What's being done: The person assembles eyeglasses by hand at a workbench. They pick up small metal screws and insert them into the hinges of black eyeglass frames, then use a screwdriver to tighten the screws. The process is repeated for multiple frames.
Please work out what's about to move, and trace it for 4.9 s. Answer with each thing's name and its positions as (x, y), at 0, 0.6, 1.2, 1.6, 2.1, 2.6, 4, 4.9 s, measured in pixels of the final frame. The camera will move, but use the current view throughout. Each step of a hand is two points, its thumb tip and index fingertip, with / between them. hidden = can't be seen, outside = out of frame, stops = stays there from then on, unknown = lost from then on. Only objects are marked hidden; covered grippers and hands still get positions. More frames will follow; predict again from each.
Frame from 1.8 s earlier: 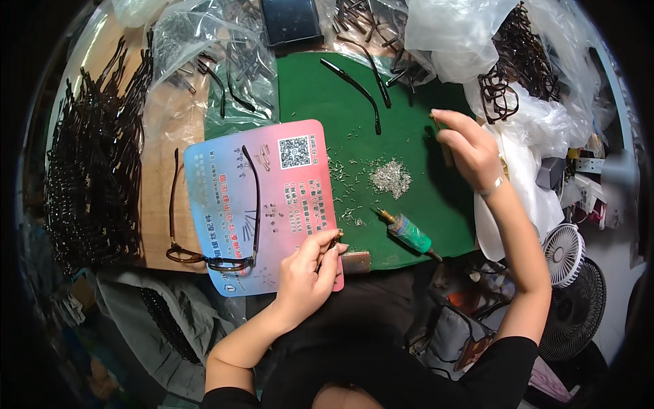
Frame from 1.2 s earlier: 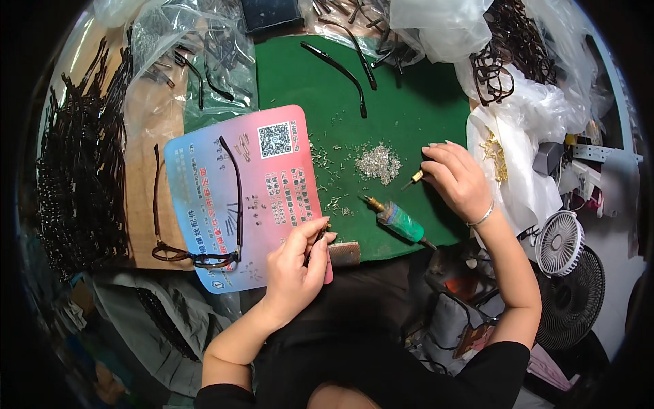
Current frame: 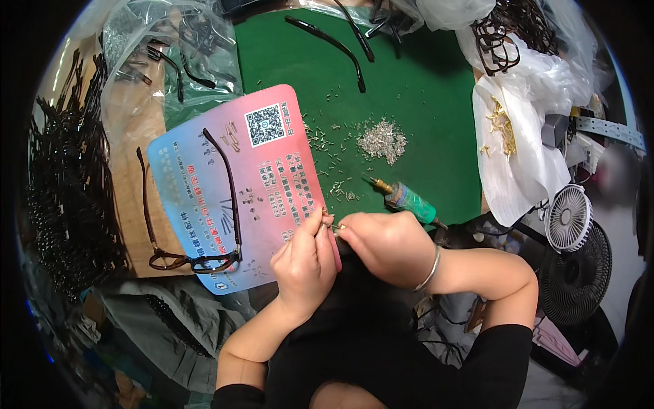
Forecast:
small wooden-colored screwdriver: (340, 231) (366, 264) (407, 256) (460, 150) stops
green electric screwdriver: (409, 200) (409, 200) (409, 200) (409, 200) (382, 259) (406, 229) (409, 190) (358, 240)
dark eyeglass temple arm: (324, 223) (337, 248) (334, 262) (335, 248) (339, 247) (308, 238) (315, 229) (324, 226)
left hand: (321, 224)/(318, 206) (329, 251)/(328, 235) (331, 264)/(331, 249) (337, 261)/(340, 243) (340, 256)/(343, 238) (311, 248)/(314, 228) (316, 236)/(319, 216) (325, 230)/(324, 212)
right hand: (342, 236)/(340, 224) (356, 259)/(365, 256) (402, 248)/(407, 235) (416, 197)/(430, 165) (364, 269)/(343, 226) (385, 249)/(378, 200) (396, 205)/(380, 171) (363, 251)/(336, 231)

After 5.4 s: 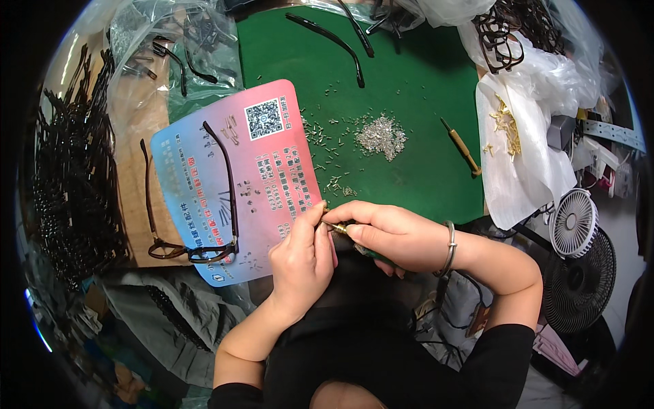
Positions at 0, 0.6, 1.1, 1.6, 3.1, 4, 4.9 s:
green electric screwdriver: (370, 251) (349, 241) (389, 204) (505, 155) (388, 207) (400, 193) (349, 228)
dark eyeglass temple arm: (335, 39) (335, 39) (339, 48) (384, 187) (342, 246) (314, 223) (317, 224)
left hand: (320, 223)/(320, 205) (312, 218)/(311, 197) (313, 14)/(293, 15) (345, 184)/(355, 163) (356, 244)/(366, 215) (313, 230)/(320, 208) (314, 225)/(317, 194)
right hand: (350, 229)/(328, 224) (346, 250)/(334, 221) (379, 217)/(381, 197) (487, 154)/(491, 152) (358, 229)/(360, 203) (384, 201)/(374, 173) (342, 231)/(332, 213)

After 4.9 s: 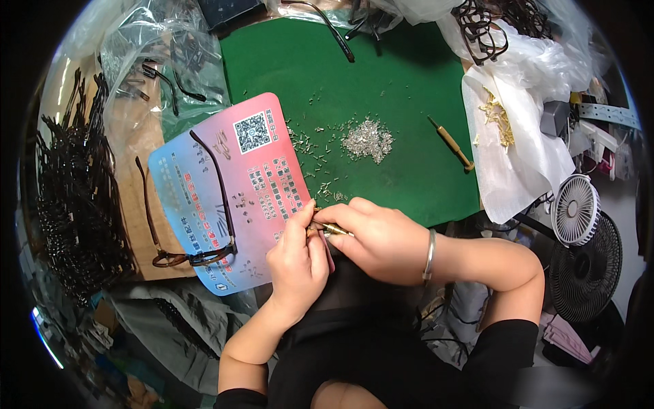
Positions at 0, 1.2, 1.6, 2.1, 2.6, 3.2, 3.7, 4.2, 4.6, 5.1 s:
green electric screwdriver: (342, 232) (376, 193) (401, 211) (437, 237) (376, 234) (361, 214) (389, 213) (373, 201) stops
dark eyeglass temple arm: hidden (293, 290) (294, 287) (289, 274) (292, 245) (292, 247) (306, 262) stops
dark eyeglass temple arm: (311, 230) (297, 212) (327, 274) (227, 218) (227, 232) (246, 260) (269, 263) (280, 273) stops
dark eyeglass frame front: (484, 39) (484, 39) (484, 28) (363, 196) (314, 253) (311, 260) (314, 271) (312, 272) stops
left hand: (309, 231)/(309, 201) (296, 211)/(306, 187) (306, 231)/(304, 211) (275, 213)/(272, 204) (284, 204)/(279, 198) (290, 213)/(283, 204) (284, 223)/(292, 210) (293, 230)/(296, 215) (298, 230)/(298, 216) (301, 228)/(301, 215)
right hand: (335, 235)/(325, 219) (366, 205)/(361, 180) (463, 50)/(469, 46) (419, 248)/(411, 232) (360, 244)/(348, 215) (359, 223)/(345, 186) (377, 225)/(370, 191) (365, 214)/(345, 188) (363, 216)/(342, 190) (362, 211)/(342, 183)

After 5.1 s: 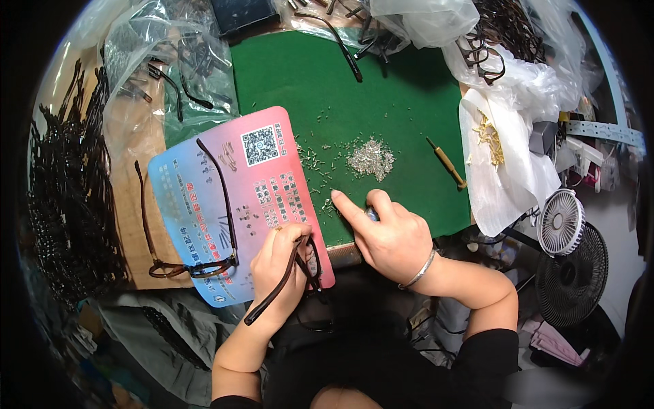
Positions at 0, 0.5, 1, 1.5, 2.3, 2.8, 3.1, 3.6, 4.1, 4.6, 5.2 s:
green electric screwdriver: (373, 215) (354, 232) (348, 228) (344, 227) (371, 208) (365, 213) (370, 234) (397, 224) (386, 222) (355, 254) (355, 254)
dark eyeglass temple arm: (306, 272) (298, 275) (300, 273) (301, 273) (252, 294) (302, 341) (278, 342) (298, 335) (295, 323) (292, 327) (288, 327)
dark eyeglass temple arm: (282, 282) (253, 252) (247, 250) (248, 248) (241, 199) (221, 183) (202, 172) (204, 183) (219, 181) (206, 171) (203, 164)
dark eyeglass frame front: (314, 285) (310, 288) (312, 288) (314, 286) (299, 225) (288, 219) (285, 216) (284, 218) (289, 216) stops
left hand: (302, 241)/(304, 229) (300, 236)/(304, 226) (297, 234)/(301, 225) (299, 228)/(300, 223) (287, 278)/(295, 259) (324, 282)/(321, 274) (316, 280)/(307, 276) (320, 273)/(307, 271) (309, 268)/(306, 269) stops
right hand: (362, 226)/(344, 199) (345, 250)/(323, 234) (345, 242)/(317, 224) (342, 240)/(321, 221) (360, 221)/(339, 200) (362, 232)/(337, 207) (359, 246)/(338, 229) (379, 240)/(365, 217) (379, 233)/(359, 210) (351, 272)/(329, 262) (351, 270)/(330, 262)

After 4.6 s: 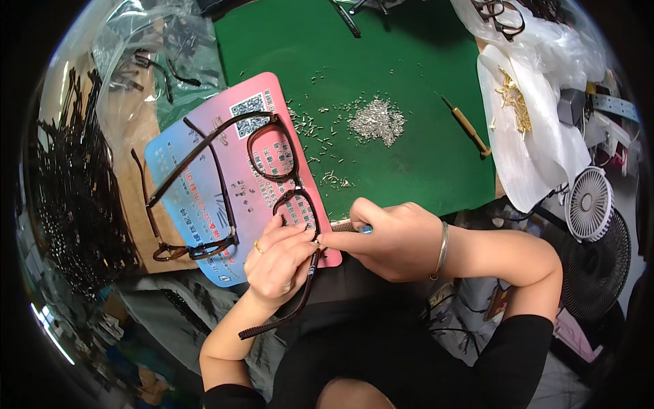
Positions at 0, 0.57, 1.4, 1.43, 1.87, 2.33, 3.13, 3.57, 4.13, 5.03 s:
green electric screwdriver: (365, 229) (364, 229) (380, 203) (375, 203) (387, 208) (386, 208) (499, 125) (417, 222) (404, 231) (405, 176)
dark eyeglass temple arm: (297, 309) (293, 308) (254, 261) (250, 261) (136, 205) (139, 200) (144, 191) stops
dark eyeglass temple arm: (198, 149) (194, 142) (184, 110) (187, 120) (191, 175) (210, 160) stops
dark eyeglass frame front: (290, 185) (288, 184) (280, 205) (275, 210) (183, 252) (191, 245) stops
dark eyeglass temple arm: (162, 71) (162, 71) (162, 71) (162, 71) (162, 71) (163, 52) (272, 189) (366, 240) (363, 268) (324, 215)
left hand: (314, 243)/(312, 244) (315, 242)/(311, 243) (349, 257)/(346, 251) (343, 280)/(341, 275) (237, 251)/(223, 253) (165, 58)/(153, 63) (270, 207)/(277, 197) (355, 253)/(365, 232) (356, 270)/(372, 261) (326, 223)/(331, 201)
right hand: (361, 249)/(335, 239) (361, 247)/(337, 238) (368, 213)/(356, 182) (367, 217)/(352, 186) (376, 215)/(363, 192) (376, 219)/(366, 194) (480, 121)/(486, 126) (399, 237)/(398, 222) (372, 270)/(374, 251) (389, 192)/(371, 162)

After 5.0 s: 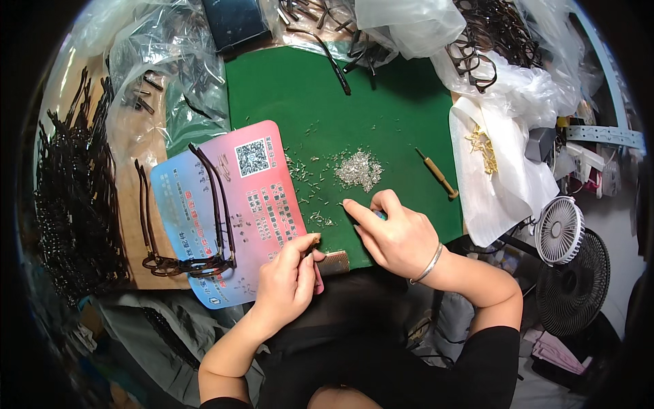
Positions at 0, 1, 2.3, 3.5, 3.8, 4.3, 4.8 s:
green electric screwdriver: (380, 216) (334, 261) (355, 275) (370, 245) (367, 243) (394, 241) (463, 136)
dark eyeglass temple arm: (310, 248) (307, 250) (307, 246) (336, 264) (335, 260) (257, 91) hidden
dark eyeglass temple arm: (330, 57) (330, 57) (330, 57) (330, 57) (330, 57) (333, 72) (336, 237)
left hand: (311, 255)/(316, 236) (309, 257)/(307, 238) (307, 251)/(306, 231) (328, 267)/(336, 261) (333, 266)/(338, 264) (316, 95)/(329, 81) (327, 245)/(337, 220)
right hand: (366, 229)/(352, 204) (340, 272)/(317, 257) (328, 255)/(311, 254) (350, 259)/(352, 240) (346, 260)/(351, 251) (373, 252)/(376, 235) (464, 140)/(470, 135)

